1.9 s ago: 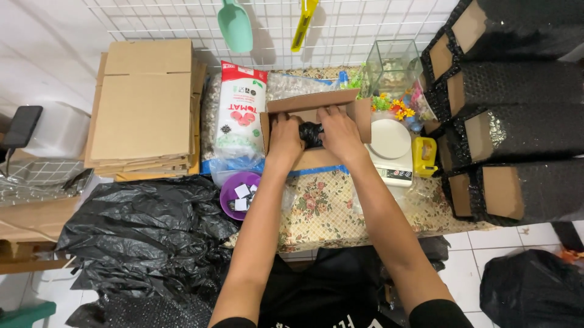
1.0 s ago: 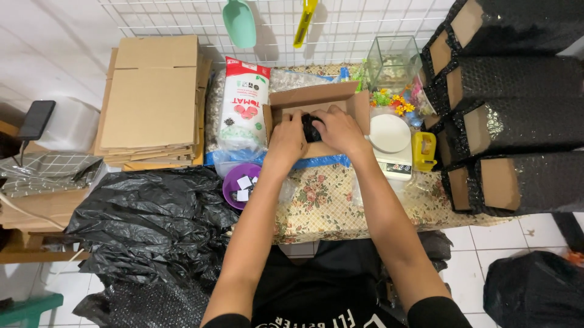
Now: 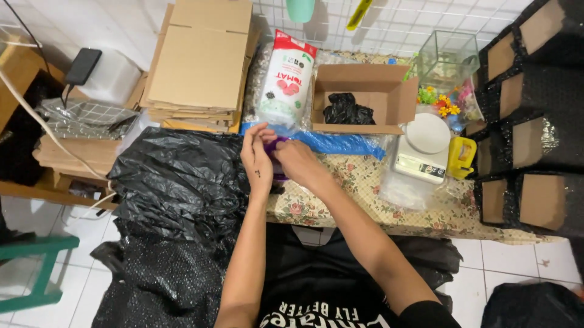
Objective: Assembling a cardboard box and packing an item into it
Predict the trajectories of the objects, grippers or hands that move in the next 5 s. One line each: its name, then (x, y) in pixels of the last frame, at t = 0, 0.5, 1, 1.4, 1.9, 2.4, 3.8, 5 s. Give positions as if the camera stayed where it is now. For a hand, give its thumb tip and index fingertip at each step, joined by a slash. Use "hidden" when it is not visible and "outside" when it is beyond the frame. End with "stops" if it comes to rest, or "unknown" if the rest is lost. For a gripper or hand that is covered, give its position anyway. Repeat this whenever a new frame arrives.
small shiny packet: hidden hidden hidden hidden (290, 145) (302, 125) (350, 115) (386, 93)
left hand: (253, 135)/(267, 126) (257, 134)/(269, 124) (260, 125)/(271, 117) (252, 123)/(263, 114) (256, 119)/(267, 112) (306, 130)/(303, 117) (347, 116)/(349, 120) (370, 126)/(369, 126)
right hand: (280, 162)/(283, 163) (279, 167)/(277, 161) (286, 165)/(283, 161) (280, 175)/(280, 165) (289, 158)/(290, 154) (306, 133)/(304, 130) (355, 116)/(357, 103) (390, 95)/(392, 78)

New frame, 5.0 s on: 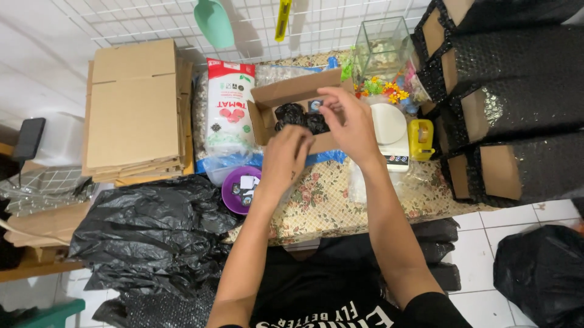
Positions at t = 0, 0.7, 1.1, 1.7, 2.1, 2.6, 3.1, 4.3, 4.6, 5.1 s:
small brown cardboard box: (299, 112) (304, 122) (303, 124) (300, 125) (303, 127) (303, 125) (303, 125) (298, 114) (295, 107) (296, 105)
black plastic-wrapped bundle: (297, 118) (295, 123) (301, 128) (297, 128) (300, 130) (301, 128) (302, 124) (298, 126) (298, 126) hidden
small shiny packet: (316, 107) (306, 120) (304, 118) (301, 118) (304, 119) (306, 129) (303, 132) (300, 130) (300, 130) hidden
left hand: (312, 141)/(312, 140) (294, 135)/(296, 114) (294, 122)/(295, 115) (306, 136)/(300, 124) (292, 129)/(290, 123) (291, 134)/(293, 122) (300, 133)/(303, 127) (280, 155)/(267, 125) (277, 138)/(267, 122) (272, 123)/(264, 77)
right hand: (320, 107)/(316, 92) (313, 121)/(310, 115) (305, 121)/(303, 117) (306, 118)/(306, 114) (307, 119)/(306, 116) (310, 129)/(310, 124) (309, 135)/(308, 128) (329, 147)/(327, 112) (315, 130)/(323, 107) (318, 116)/(339, 83)

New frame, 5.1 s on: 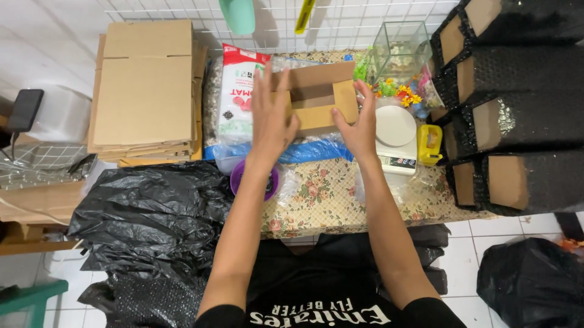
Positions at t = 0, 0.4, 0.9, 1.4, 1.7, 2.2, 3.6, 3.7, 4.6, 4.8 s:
left hand: (289, 115)/(288, 67) (305, 118)/(312, 99) (322, 122)/(312, 105) (320, 123)/(319, 107) (321, 123)/(319, 110) (329, 132)/(336, 121) (440, 141)/(448, 134) (441, 140)/(449, 134) (447, 141)/(456, 142) (445, 141)/(454, 141)
right hand: (335, 111)/(361, 80) (334, 109)/(363, 76) (338, 105)/(343, 90) (334, 106)/(338, 92) (331, 111)/(337, 96) (382, 131)/(378, 123) (439, 148)/(440, 150) (442, 148)/(443, 151) (445, 153)/(450, 156) (444, 153)/(450, 155)

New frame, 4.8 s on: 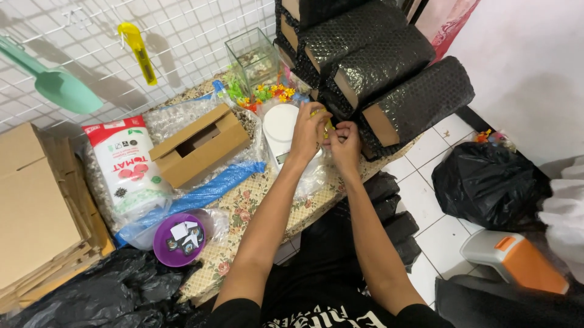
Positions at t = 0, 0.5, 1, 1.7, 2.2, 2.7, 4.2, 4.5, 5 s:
piece of clear tape: hidden hidden (334, 131) (336, 137) (282, 144) (223, 164) (206, 140) (197, 133) (183, 135)
left hand: (324, 119)/(330, 116) (324, 116)/(325, 111) (326, 116)/(328, 118) (322, 120)/(330, 112) (279, 143)/(285, 142) (219, 164)/(221, 161) (182, 138)/(182, 134) (177, 139)/(184, 139) (180, 141)/(181, 143)
right hand: (330, 129)/(337, 127) (331, 133)/(338, 126) (331, 135)/(338, 126) (335, 137)/(341, 129) (290, 144)/(292, 134) (232, 164)/(231, 147) (206, 141)/(206, 138) (194, 134)/(194, 132) (186, 139)/(186, 141)

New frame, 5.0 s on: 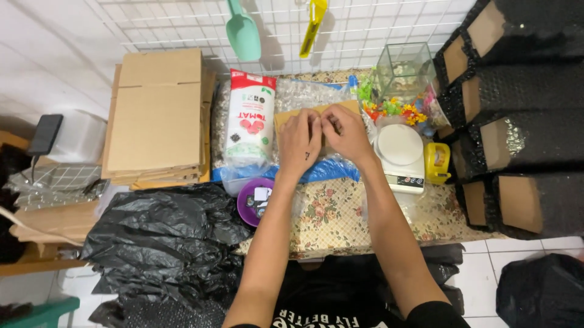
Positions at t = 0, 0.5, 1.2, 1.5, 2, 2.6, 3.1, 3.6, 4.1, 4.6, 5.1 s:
piece of clear tape: (321, 116) (319, 112) (337, 109) (334, 111) (313, 116) (314, 119) (319, 117) (316, 122) stops
left hand: (319, 120)/(317, 121) (316, 119)/(314, 122) (331, 150)/(319, 130) (329, 156)/(316, 125) (328, 154)/(312, 127) (314, 126)/(311, 127) (320, 131)/(315, 121) (329, 153)/(309, 131) stops
right hand: (322, 120)/(321, 121) (321, 116)/(320, 109) (336, 107)/(334, 108) (335, 108)/(335, 108) (320, 123)/(321, 124) (319, 125)/(318, 123) (323, 121)/(321, 119) (322, 122)/(324, 123) (318, 124)/(319, 125) (318, 127)/(324, 126) (316, 128)/(321, 112)

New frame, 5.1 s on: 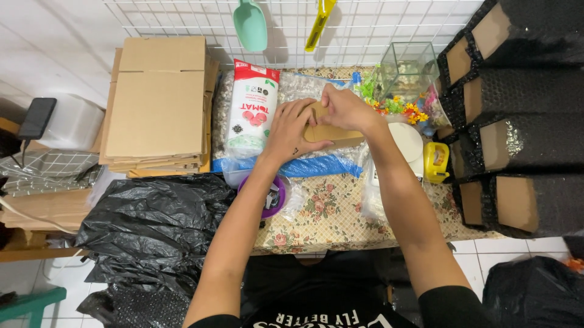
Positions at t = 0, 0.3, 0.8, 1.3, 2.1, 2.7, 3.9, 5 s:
small brown cardboard box: (320, 123) (320, 123) (320, 122) (321, 125) (327, 139) (324, 127) stops
left hand: (333, 145)/(312, 125) (332, 147)/(312, 126) (329, 146)/(310, 125) (326, 148)/(319, 105) (323, 152)/(327, 142) (312, 123)/(316, 120) (314, 124)/(313, 123) (310, 121)/(305, 120)
right hand: (320, 123)/(326, 108) (320, 120)/(329, 110) (325, 123)/(328, 113) (331, 124)/(323, 121) (343, 152)/(341, 145) (331, 141)/(334, 129) (315, 137)/(316, 126) (316, 136)/(318, 125)

